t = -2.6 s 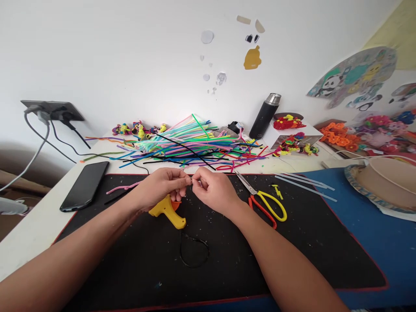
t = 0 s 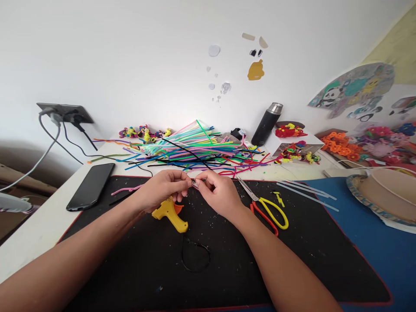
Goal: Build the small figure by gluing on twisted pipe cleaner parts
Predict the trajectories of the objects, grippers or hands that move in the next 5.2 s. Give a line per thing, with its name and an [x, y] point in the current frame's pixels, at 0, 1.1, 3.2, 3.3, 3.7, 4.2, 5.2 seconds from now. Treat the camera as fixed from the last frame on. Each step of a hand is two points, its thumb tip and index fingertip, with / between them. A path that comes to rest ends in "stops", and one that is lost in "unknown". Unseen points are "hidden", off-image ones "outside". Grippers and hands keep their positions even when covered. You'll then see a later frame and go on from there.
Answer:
small pink pipe cleaner piece: [194, 183] [217, 163] [217, 164] [218, 162] [213, 165] [211, 167] [210, 170]
left hand: [195, 186]/[189, 187] [214, 184]/[212, 186] unknown
right hand: [198, 181]/[196, 182] [218, 162]/[216, 166] [218, 162]/[216, 166] [219, 161]/[218, 165] [214, 164]/[213, 169] [212, 166]/[211, 170] [210, 167]/[211, 174]

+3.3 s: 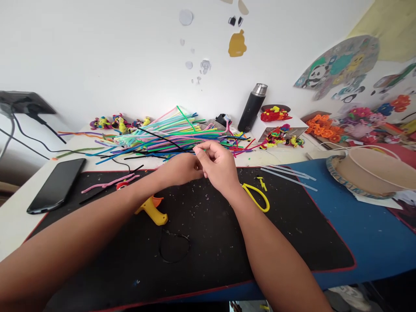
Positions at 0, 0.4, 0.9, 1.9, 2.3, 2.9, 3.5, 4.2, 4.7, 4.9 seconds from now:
small pink pipe cleaner piece: [194, 150] [189, 153] [188, 156] [187, 159] [191, 157] [180, 158] [181, 166] [179, 162] stops
left hand: [202, 174]/[201, 175] [186, 151]/[173, 162] [189, 159]/[186, 162] [185, 159]/[184, 162] [182, 153]/[180, 157] [178, 154]/[179, 159] [176, 146]/[172, 151] [181, 157]/[177, 161] [185, 160]/[180, 161] [183, 160]/[179, 163]
right hand: [195, 148]/[195, 153] [189, 152]/[191, 158] [187, 154]/[189, 158] [186, 155]/[189, 163] [190, 151]/[195, 160] [178, 158]/[181, 165] [179, 165]/[184, 175] [180, 160]/[182, 166] stops

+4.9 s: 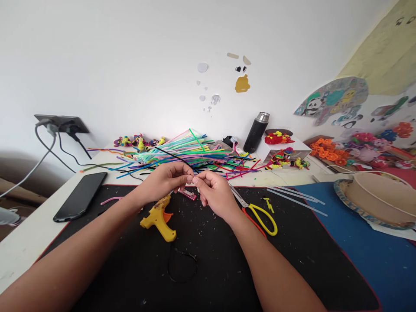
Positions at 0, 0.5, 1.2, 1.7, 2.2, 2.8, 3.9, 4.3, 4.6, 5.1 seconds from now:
left hand: [196, 178]/[191, 180] [196, 177]/[192, 180] [196, 183]/[190, 189] [195, 184]/[188, 190] [186, 170]/[182, 168] [197, 180]/[191, 186] [198, 181]/[189, 186] [195, 174]/[194, 173] [192, 178]/[194, 179] [189, 178]/[190, 180]
right hand: [192, 177]/[193, 184] [194, 177]/[195, 182] [192, 180]/[191, 180] [192, 178]/[194, 182] [197, 172]/[198, 177] [195, 174]/[196, 180] [195, 175]/[196, 180] [193, 175]/[195, 181] [191, 179]/[192, 184] [191, 178]/[192, 183]

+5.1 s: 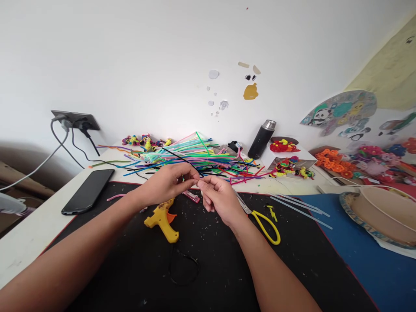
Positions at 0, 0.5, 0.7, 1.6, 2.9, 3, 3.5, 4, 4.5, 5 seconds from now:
left hand: [196, 181]/[196, 182] [196, 178]/[195, 181] [195, 176]/[195, 179] [185, 159]/[166, 161] [196, 177]/[199, 182] [195, 177]/[198, 180] [197, 178]/[199, 180] [196, 175]/[198, 178] [195, 176]/[198, 179] [195, 177]/[198, 182]
right hand: [198, 180]/[197, 186] [197, 182]/[197, 186] [198, 181]/[198, 186] [198, 180]/[199, 186] [198, 181]/[199, 186] [198, 180]/[199, 186] [198, 181]/[200, 186] [188, 189]/[191, 194] [198, 180]/[200, 186] [196, 183]/[199, 188]

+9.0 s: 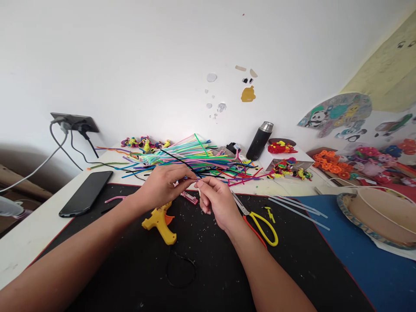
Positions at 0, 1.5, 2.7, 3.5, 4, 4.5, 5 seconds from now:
right hand: [197, 181]/[197, 188] [199, 180]/[200, 187] [205, 176]/[204, 182] [197, 181]/[198, 186] stops

